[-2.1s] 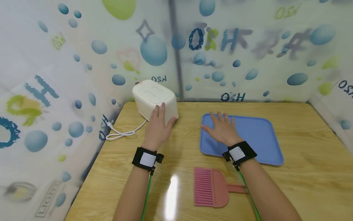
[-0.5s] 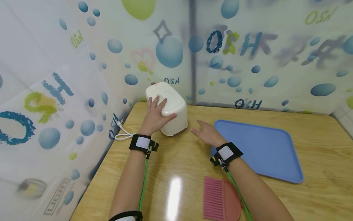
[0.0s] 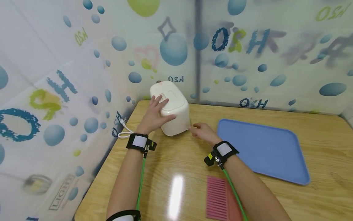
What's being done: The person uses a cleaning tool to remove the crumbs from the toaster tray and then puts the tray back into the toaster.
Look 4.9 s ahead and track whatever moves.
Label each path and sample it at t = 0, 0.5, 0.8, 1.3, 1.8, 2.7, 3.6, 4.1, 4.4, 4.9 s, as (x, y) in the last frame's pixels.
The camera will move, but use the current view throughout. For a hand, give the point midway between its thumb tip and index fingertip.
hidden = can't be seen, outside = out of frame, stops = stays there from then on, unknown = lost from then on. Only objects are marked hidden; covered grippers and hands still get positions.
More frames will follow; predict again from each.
metal crumb tray: hidden hidden hidden hidden hidden (180, 133) (181, 135) (181, 136) (182, 137) (184, 140)
right hand: (195, 126) (191, 124) (188, 125) (190, 125) (189, 126) (190, 130) (193, 134) (193, 135) (194, 138) (198, 143)

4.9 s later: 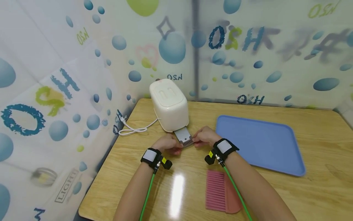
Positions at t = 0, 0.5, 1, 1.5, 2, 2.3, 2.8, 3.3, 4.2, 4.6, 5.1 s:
metal crumb tray: (183, 136) (185, 138) (188, 140) (192, 143) (199, 140) (206, 131) (212, 119) (215, 117) (212, 120) stops
left hand: (187, 148) (190, 155) (196, 159) (201, 163) (204, 161) (205, 147) (203, 126) (199, 118) (195, 117) stops
right hand: (197, 139) (201, 144) (206, 148) (211, 151) (217, 150) (219, 144) (211, 134) (204, 131) (248, 173) (258, 193) (256, 199)

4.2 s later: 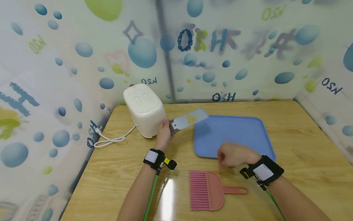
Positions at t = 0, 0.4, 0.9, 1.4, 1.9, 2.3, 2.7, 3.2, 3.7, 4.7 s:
metal crumb tray: (189, 120) (190, 121) (189, 121) (189, 121) (192, 122) (192, 123) (192, 124) (192, 124) (197, 127) (192, 136)
pink hand brush: (211, 191) (211, 191) (212, 191) (213, 186) (219, 168) (219, 165) (216, 164) (221, 157) (226, 128) (206, 126)
left hand: (172, 120) (173, 119) (172, 120) (173, 120) (177, 122) (178, 122) (177, 123) (178, 122) (186, 125) (195, 128)
right hand: (225, 168) (235, 185) (234, 192) (234, 182) (231, 148) (222, 150) (215, 154) (220, 143) (231, 110) (211, 109)

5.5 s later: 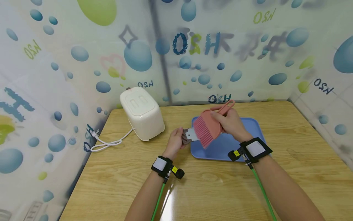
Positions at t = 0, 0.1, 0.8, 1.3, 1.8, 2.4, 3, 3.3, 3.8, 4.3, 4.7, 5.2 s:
metal crumb tray: (191, 134) (193, 135) (199, 133) (201, 133) (201, 133) (202, 134) (201, 134) (201, 134) (194, 137) (190, 139) stops
pink hand brush: (210, 126) (211, 126) (221, 124) (226, 124) (231, 124) (235, 123) (238, 115) (232, 113) (210, 122) (204, 126) stops
right hand: (215, 109) (217, 110) (227, 108) (233, 108) (239, 108) (244, 108) (248, 99) (242, 96) (218, 103) (210, 109) (209, 112) (212, 112)

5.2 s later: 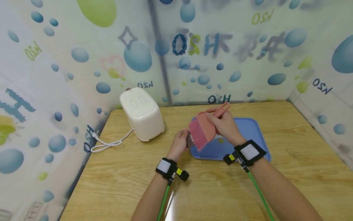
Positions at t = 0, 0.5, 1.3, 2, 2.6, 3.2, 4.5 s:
metal crumb tray: (190, 141) (193, 139) (197, 136) (202, 135) stops
pink hand brush: (205, 128) (209, 129) (216, 127) (223, 126) (230, 124) (236, 124) (237, 118)
right hand: (211, 112) (215, 112) (223, 111) (232, 109) (239, 108) (247, 108) (247, 102)

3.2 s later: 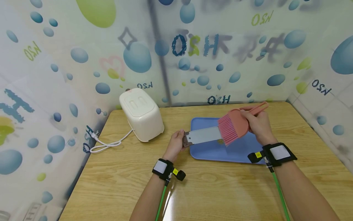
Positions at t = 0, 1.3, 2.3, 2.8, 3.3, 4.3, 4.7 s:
metal crumb tray: (203, 135) (203, 135) (191, 139) (187, 142) (187, 142) (193, 139) (196, 138)
pink hand brush: (236, 125) (236, 119) (204, 126) (200, 130) (201, 131) (211, 129) (215, 129)
right hand: (247, 109) (247, 102) (212, 108) (207, 113) (209, 114) (218, 113) (223, 112)

